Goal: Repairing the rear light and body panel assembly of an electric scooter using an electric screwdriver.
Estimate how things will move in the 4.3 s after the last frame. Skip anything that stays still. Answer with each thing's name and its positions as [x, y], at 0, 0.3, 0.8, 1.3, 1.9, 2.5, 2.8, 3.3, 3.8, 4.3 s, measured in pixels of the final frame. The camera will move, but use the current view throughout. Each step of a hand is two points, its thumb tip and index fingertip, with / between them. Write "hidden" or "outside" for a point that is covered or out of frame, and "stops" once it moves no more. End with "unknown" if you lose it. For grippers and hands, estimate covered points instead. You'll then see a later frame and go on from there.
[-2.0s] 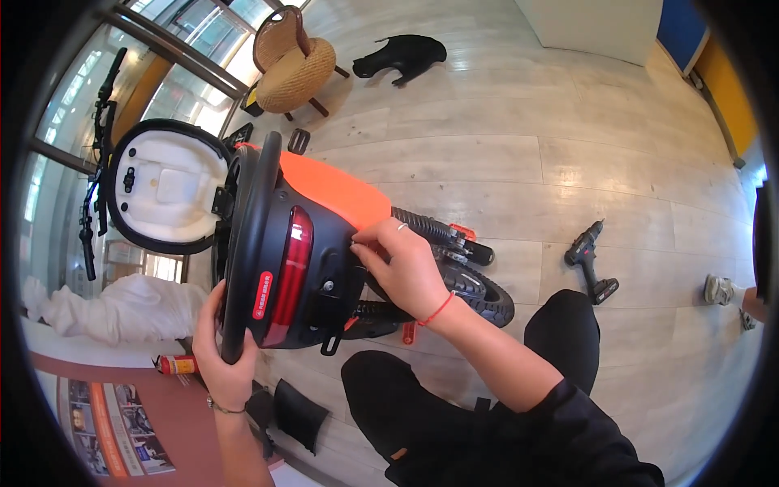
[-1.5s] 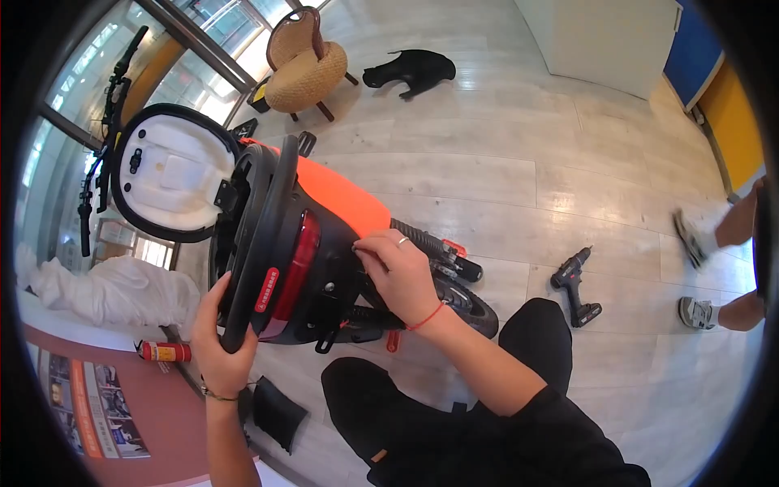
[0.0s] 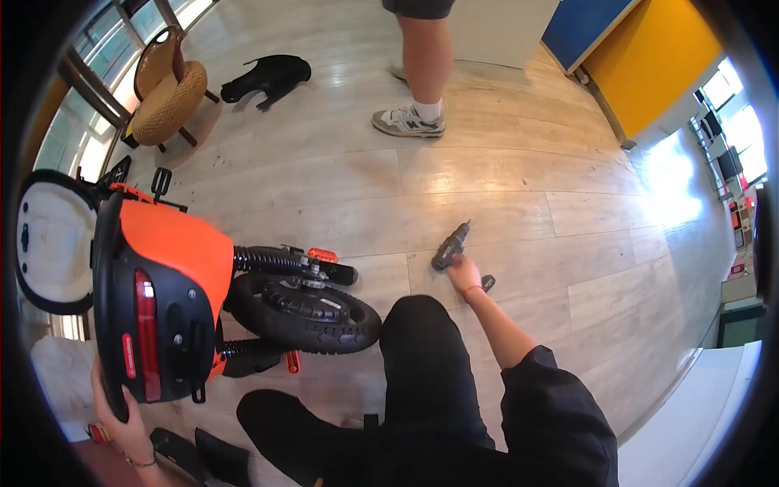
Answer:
black cordless electric screwdriver: [455, 252] [456, 259] [456, 272] [497, 248] [458, 290] [419, 338] [408, 345] [404, 362] [401, 367] [396, 376]
left hand: [114, 389]/[96, 360] [122, 403]/[97, 373] [147, 396]/[106, 353] [150, 384]/[107, 349] stops
right hand: [446, 270]/[451, 263] [461, 283]/[466, 271] [450, 275]/[459, 270] [487, 268]/[491, 271] [445, 323]/[446, 327] [420, 370]/[436, 376] [410, 377]/[429, 383] [405, 387]/[407, 392] [394, 389]/[398, 399] [386, 395]/[390, 401]

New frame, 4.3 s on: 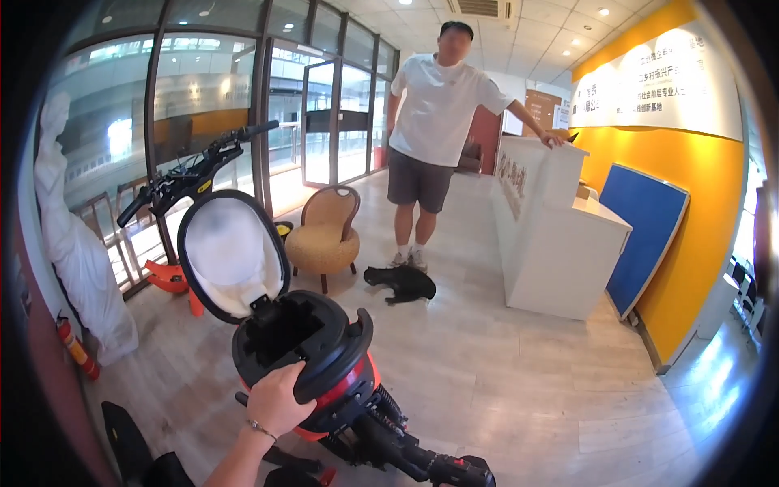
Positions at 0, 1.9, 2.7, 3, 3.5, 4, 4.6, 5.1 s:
black cordless electric screwdriver: [458, 471] [423, 425] stops
right hand: [444, 484]/outside [411, 442]/[408, 435] [417, 443]/[416, 436] [415, 440]/[410, 432] [414, 440]/[410, 431] [414, 442]/[417, 442] [414, 442]/[411, 435] [412, 440]/[411, 434]

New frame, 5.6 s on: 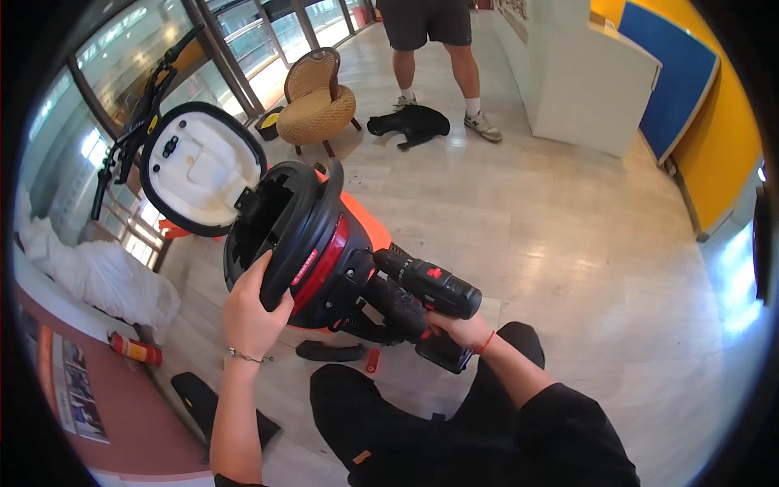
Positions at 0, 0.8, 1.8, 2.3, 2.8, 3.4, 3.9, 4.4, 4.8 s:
black cordless electric screwdriver: [433, 290] [407, 307] [496, 357] [496, 364] [487, 347] [446, 350] [428, 353] [464, 361] [468, 381]
left hand: [283, 292]/[267, 253] [270, 285]/[260, 254] [280, 279]/[271, 251] [300, 303]/[300, 287] outside [297, 415]/[276, 404] [257, 312]/[250, 285] [240, 301]/[249, 284] [244, 304]/[250, 289]
right hand: [426, 318]/[424, 307] [409, 331]/[415, 304] [501, 377]/[483, 373] [505, 376]/[492, 375] [494, 357]/[485, 358] [447, 367]/[443, 366] [435, 374]/[430, 375] [467, 386]/[458, 385] [467, 405]/[472, 405]

